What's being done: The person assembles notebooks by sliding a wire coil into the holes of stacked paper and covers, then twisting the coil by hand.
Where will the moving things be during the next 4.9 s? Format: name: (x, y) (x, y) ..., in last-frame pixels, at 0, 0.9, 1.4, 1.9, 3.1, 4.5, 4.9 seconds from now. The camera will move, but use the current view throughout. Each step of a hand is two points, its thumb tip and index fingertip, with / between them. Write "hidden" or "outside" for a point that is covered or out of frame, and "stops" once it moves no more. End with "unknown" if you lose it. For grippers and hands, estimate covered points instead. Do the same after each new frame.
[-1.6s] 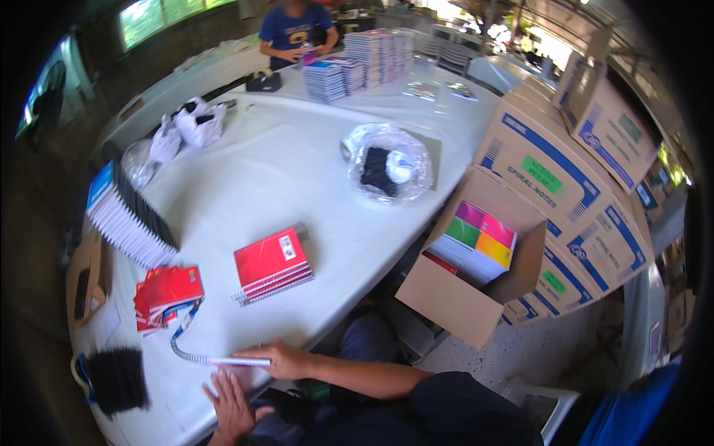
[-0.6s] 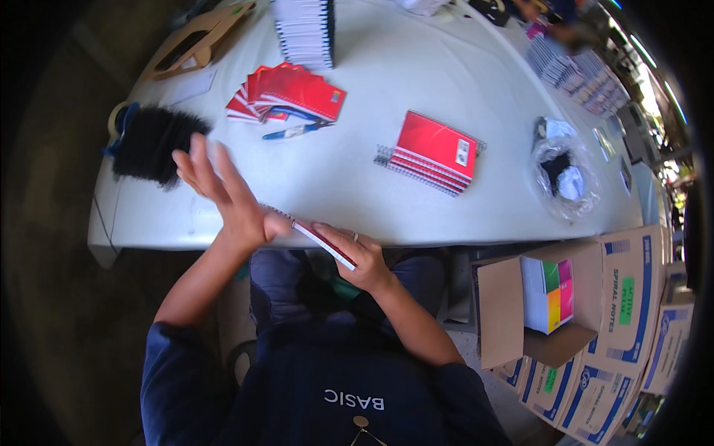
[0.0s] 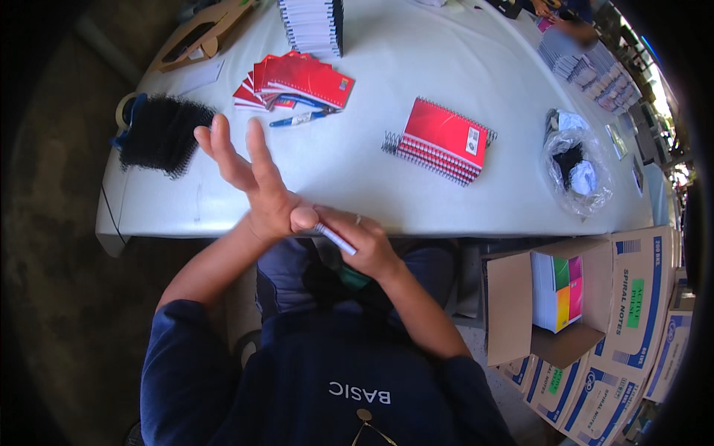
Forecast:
red notebook: (332, 236) (328, 196) (402, 166) (445, 128) stops
red notebook: (312, 81) (312, 81) (312, 81) (312, 81) (309, 79) (359, 172) (361, 173)
black wire coil: (316, 226) (305, 180) (396, 163) (458, 115) stops
left hand: (341, 226)/(282, 136) (356, 222)/(372, 206) (376, 162)/(377, 123) (411, 121)/(398, 109) (294, 70)/(295, 60) (219, 137)/(205, 136) (207, 113)/(197, 121)
right hand: (334, 232)/(321, 208) (345, 214)/(340, 196) (415, 186)/(419, 169) (452, 164)/(476, 145) (381, 189)/(419, 148) (367, 181)/(363, 161) (367, 182)/(364, 161)

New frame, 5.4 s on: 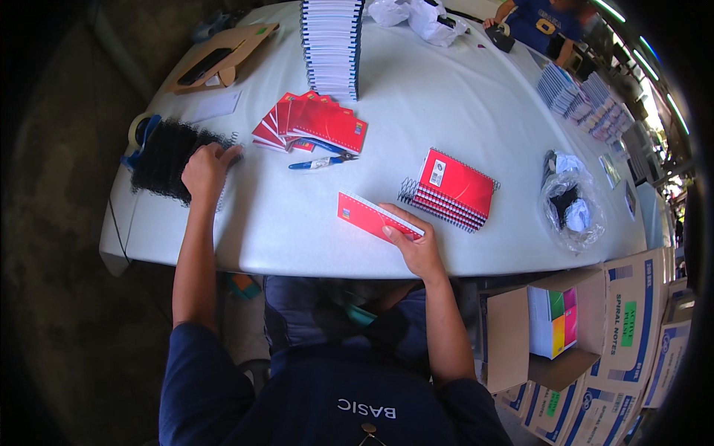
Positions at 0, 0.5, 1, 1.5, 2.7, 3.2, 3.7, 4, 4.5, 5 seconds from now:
red notebook: (377, 217) (375, 218) (375, 216) (374, 218) (367, 227) (363, 253) (354, 262) (351, 262) (341, 269) (336, 241)
black wire coil: (228, 154) (234, 154) (312, 195) (306, 189) (290, 195) (297, 190) (318, 234) (307, 228) (313, 245) (316, 226)
left hand: (237, 149)/(219, 158) (240, 164)/(225, 165) (322, 190)/(315, 208) (331, 192)/(334, 179) (328, 210)/(335, 191) (345, 286)/(337, 223) (338, 325)/(341, 266) (334, 320)/(331, 259) (357, 281)/(338, 204) (369, 271)/(375, 240)
right hand: (385, 228)/(381, 207) (385, 227)/(379, 207) (383, 226)/(379, 206) (381, 226)/(376, 206) (376, 236)/(370, 217) (370, 258)/(363, 236) (361, 273)/(351, 251) (345, 271)/(340, 242) (339, 269)/(328, 249) (349, 259)/(345, 245)

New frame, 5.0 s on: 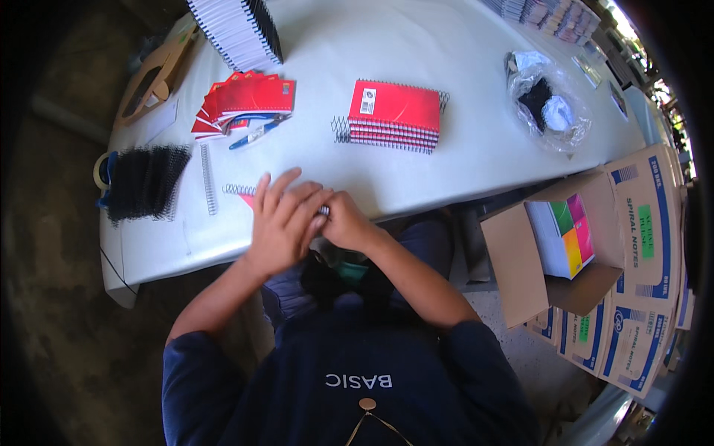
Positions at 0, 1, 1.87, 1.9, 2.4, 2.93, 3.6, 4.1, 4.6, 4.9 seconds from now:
red notebook: (286, 204) (287, 195) (388, 97) (392, 98) (393, 97) (394, 96) (394, 100) (395, 101) (397, 105) (391, 109)
black wire coil: (262, 195) (266, 188) (399, 78) (403, 79) (401, 81) (404, 81) (404, 83) (404, 85) (406, 88) (400, 92)
left hand: (325, 224)/(321, 191) (316, 210)/(316, 195) (354, 93)/(346, 97) (349, 91)/(343, 102) (330, 84)/(343, 101) (334, 92)/(343, 83) (337, 99)/(346, 92) (348, 106)/(356, 94) (342, 108)/(351, 94) (339, 113)/(349, 99)
right hand: (307, 218)/(299, 205) (303, 209)/(295, 197) (431, 107)/(436, 101) (428, 106)/(434, 101) (425, 103)/(431, 97) (422, 104)/(435, 97) (425, 114)/(436, 104) (429, 119)/(438, 110) (431, 118)/(443, 109) (425, 124)/(439, 115)

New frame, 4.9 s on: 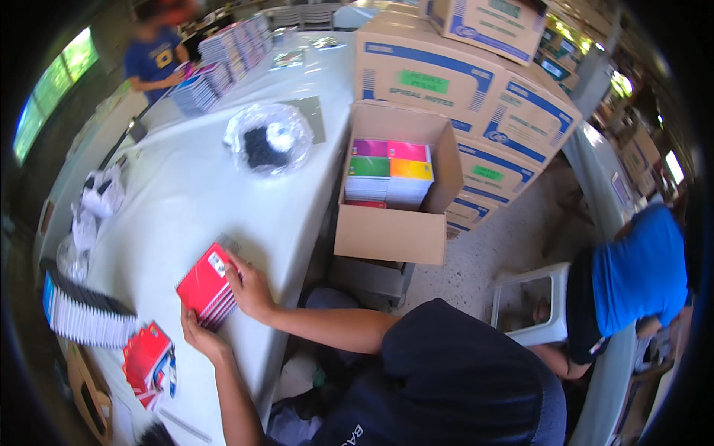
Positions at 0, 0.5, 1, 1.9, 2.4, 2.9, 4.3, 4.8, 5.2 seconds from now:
red notebook: (146, 352) (149, 344) (177, 333) (224, 350) (225, 350) (228, 361) (246, 395) (245, 397) (237, 421)
black wire coil: (184, 426) (184, 426) (184, 426) (167, 413) (185, 395) (175, 414) (216, 411) (210, 424) (237, 436)
left hand: (189, 312)/(185, 296) (147, 357)/(128, 340) (180, 371)/(195, 375) (172, 408)/(175, 409) (190, 382)/(209, 393) (207, 384)/(187, 368) (312, 408)/(257, 390) (233, 387)/(199, 379) (160, 365)/(145, 365)
right hand: (226, 264)/(228, 246) (236, 274)/(247, 235) (226, 371)/(193, 353) (230, 350)/(212, 347) (229, 348)/(214, 345) (233, 358)/(218, 357) (251, 397)/(226, 394) (250, 398)/(232, 396) (242, 419)/(229, 415)

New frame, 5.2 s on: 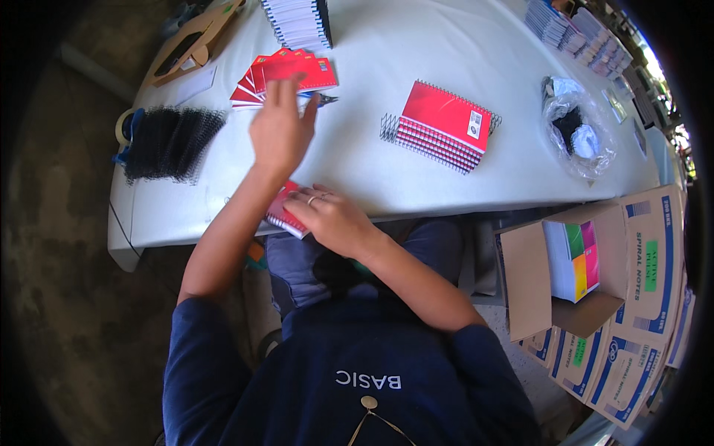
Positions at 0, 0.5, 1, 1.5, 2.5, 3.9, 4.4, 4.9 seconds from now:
red notebook: (288, 210) (322, 182) (314, 191) (309, 193) (446, 111) stops
red notebook: (303, 74) (303, 74) (303, 74) (303, 74) (300, 76) (343, 155) (353, 150) (354, 150)
black wire coil: (273, 221) (296, 172) (286, 181) (284, 189) (434, 130) stops
left hand: (311, 95)/(299, 79) (333, 158)/(291, 105) (337, 209)/(350, 175) (338, 204)/(343, 184) (285, 92)/(294, 72) (215, 136)/(200, 135) (218, 119)/(205, 129) (244, 134)/(235, 133)
right hand: (297, 215)/(294, 199) (326, 189)/(315, 177) (336, 201)/(327, 192) (331, 203)/(325, 193) (458, 182)/(494, 146) (356, 162)/(347, 140) (364, 158)/(356, 136) (364, 156)/(356, 137)

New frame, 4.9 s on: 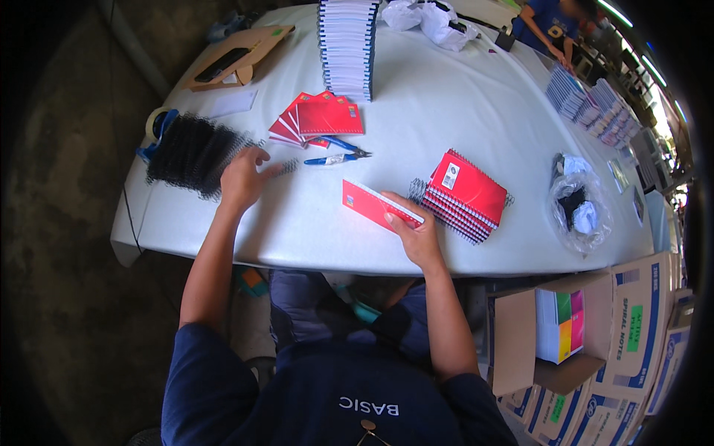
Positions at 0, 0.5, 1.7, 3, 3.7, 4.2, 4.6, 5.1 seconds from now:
red notebook: (379, 207) (377, 206) (368, 232) (352, 229) (347, 254) (343, 238) stops
black wire coil: (254, 148) (243, 152) (298, 194) (323, 193) (301, 214) (328, 224) stops
black wire coil: (268, 174) (263, 187) (263, 187) (267, 228) (282, 192) stops
left hand: (274, 167)/(266, 163) (263, 162)/(273, 157) (346, 214)/(334, 157) (308, 230)/(296, 199) (364, 281)/(341, 205) (358, 313)/(357, 262) (368, 261)/(377, 247) (364, 253)/(375, 241)
right hand: (389, 215)/(383, 195) (386, 215)/(381, 195) (376, 237)/(368, 220) (365, 240)/(363, 220) (345, 255)/(342, 226) (349, 246)/(360, 207) (350, 252)/(360, 208) (351, 245)/(364, 204)

